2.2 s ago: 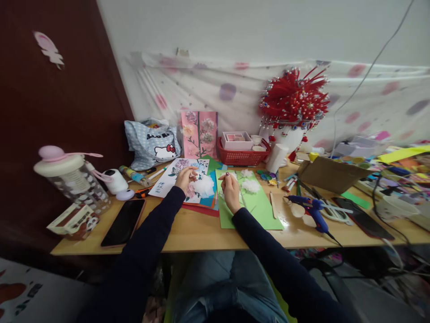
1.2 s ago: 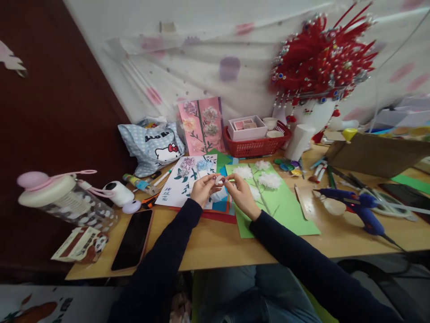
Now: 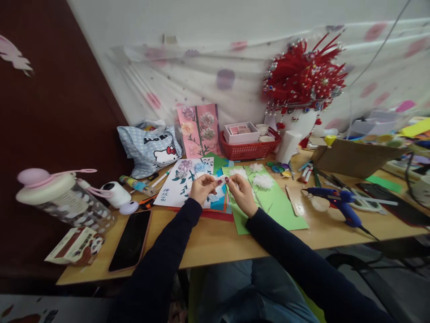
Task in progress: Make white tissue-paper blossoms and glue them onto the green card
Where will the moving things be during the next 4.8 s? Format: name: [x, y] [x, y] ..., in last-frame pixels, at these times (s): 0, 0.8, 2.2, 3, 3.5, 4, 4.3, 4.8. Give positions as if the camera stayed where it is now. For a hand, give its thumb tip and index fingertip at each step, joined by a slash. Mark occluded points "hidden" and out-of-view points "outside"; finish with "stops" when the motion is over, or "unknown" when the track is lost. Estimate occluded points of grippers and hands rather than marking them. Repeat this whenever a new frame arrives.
left hand: [222, 181]/[214, 183] [221, 179]/[218, 179] [222, 180]/[213, 182] [226, 186]/[217, 186] [221, 183]/[216, 173] [221, 181]/[218, 183] [221, 183]/[213, 184] [225, 191]/[215, 188]

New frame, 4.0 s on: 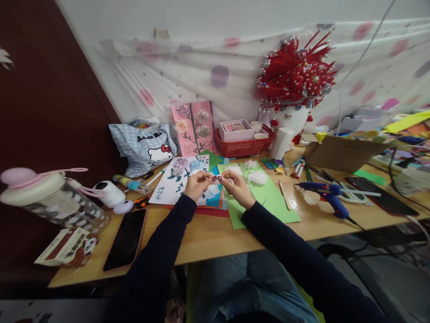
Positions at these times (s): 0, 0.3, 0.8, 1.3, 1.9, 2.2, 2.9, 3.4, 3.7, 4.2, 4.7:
small white tissue petal: [217, 179] [215, 178] [217, 182] [218, 184] [217, 177] [216, 177] [208, 174] [203, 177] [203, 178] [197, 175] [218, 177]
left hand: [215, 178]/[213, 180] [216, 179]/[208, 181] [220, 187]/[210, 185] [222, 190]/[211, 186] [215, 180]/[218, 175] [212, 177]/[214, 175] [203, 171]/[201, 171] [202, 178]/[202, 175] [205, 175]/[203, 178] [206, 176]/[199, 173] [217, 180]/[220, 176]

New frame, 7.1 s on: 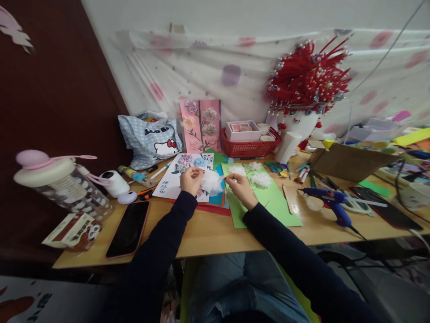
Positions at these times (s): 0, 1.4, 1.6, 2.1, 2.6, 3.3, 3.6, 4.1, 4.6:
small white tissue petal: [202, 172] [226, 181] [226, 182] [218, 178] [221, 178] [223, 181] stops
left hand: [204, 173]/[201, 172] [223, 181]/[221, 180] [222, 182]/[223, 180] [214, 174]/[213, 173] [220, 177]/[216, 177] [226, 184]/[217, 184] [226, 186]/[218, 185] [228, 190]/[220, 188] [226, 184]/[221, 181]
right hand: [226, 180]/[225, 182] [238, 165]/[224, 170] [239, 165]/[225, 169] [224, 178]/[224, 178] [224, 177]/[226, 180] [226, 177]/[232, 186] [226, 181]/[232, 187] stops

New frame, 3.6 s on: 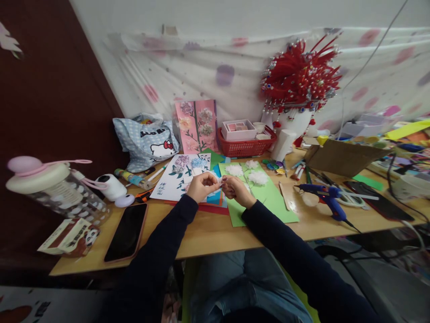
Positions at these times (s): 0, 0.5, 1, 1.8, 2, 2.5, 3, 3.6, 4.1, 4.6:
left hand: [223, 185]/[215, 185] [225, 189]/[217, 188] [223, 183]/[217, 180] [224, 188]/[215, 185] [219, 177]/[218, 179] [220, 180]/[216, 182] [211, 171]/[208, 174] [210, 172]/[208, 174] [214, 173]/[219, 179] [214, 176]/[216, 176]
right hand: [223, 181]/[229, 186] [222, 182]/[228, 187] [223, 184]/[229, 188] [224, 184]/[226, 187] [226, 183]/[226, 187] [224, 184]/[221, 189] [223, 184]/[219, 190] [224, 185]/[218, 190] [224, 183]/[218, 187] [223, 182]/[217, 186]

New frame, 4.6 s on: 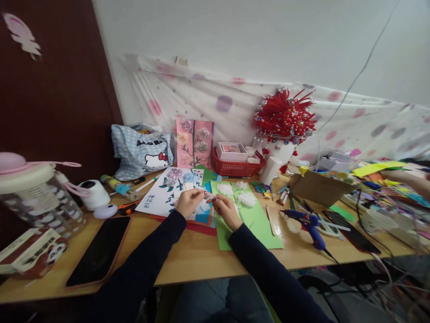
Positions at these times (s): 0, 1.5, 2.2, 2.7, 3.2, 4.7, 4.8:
thin wooden stick: [212, 210] [215, 197] [218, 196] [213, 203] [212, 204] [213, 209] [213, 211]
small white tissue petal: hidden hidden [195, 189] [211, 200] stops
left hand: [206, 193]/[207, 194] [205, 192]/[202, 195] [194, 187]/[195, 186] [212, 200]/[211, 200] [209, 202]/[213, 204] [210, 196]/[206, 195] [210, 196]/[205, 196]
right hand: [214, 200]/[208, 204] [222, 192]/[212, 201] [225, 192]/[216, 200] [235, 185]/[216, 186] [232, 186]/[215, 188] [214, 198]/[216, 203] [214, 198]/[216, 202]

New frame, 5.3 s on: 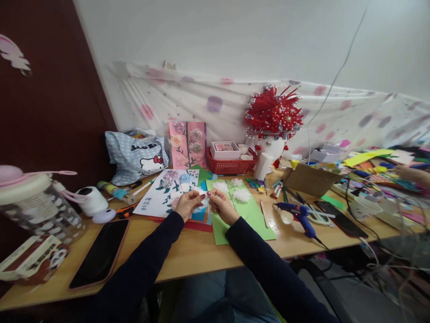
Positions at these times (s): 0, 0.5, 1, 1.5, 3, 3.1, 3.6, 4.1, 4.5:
thin wooden stick: [208, 206] [208, 207] [207, 207] [209, 206] [208, 208] [208, 208] [207, 207] [211, 180] [218, 187]
small white tissue petal: [204, 196] [204, 196] [205, 196] [204, 196] [203, 197] [203, 198] [187, 188] [189, 186] [193, 188]
left hand: [205, 197]/[199, 198] [203, 194]/[200, 195] [203, 194]/[200, 196] [206, 198]/[198, 198] [200, 193]/[198, 195] [199, 193]/[197, 195] [185, 185]/[182, 189] [189, 184]/[185, 188] [194, 186]/[190, 190]
right hand: [209, 194]/[211, 198] [209, 194]/[210, 197] [207, 197]/[211, 201] [212, 191]/[216, 199] [211, 199]/[208, 202] [211, 198]/[208, 203] [206, 199]/[204, 203] [209, 181]/[208, 187] [220, 180]/[220, 189]

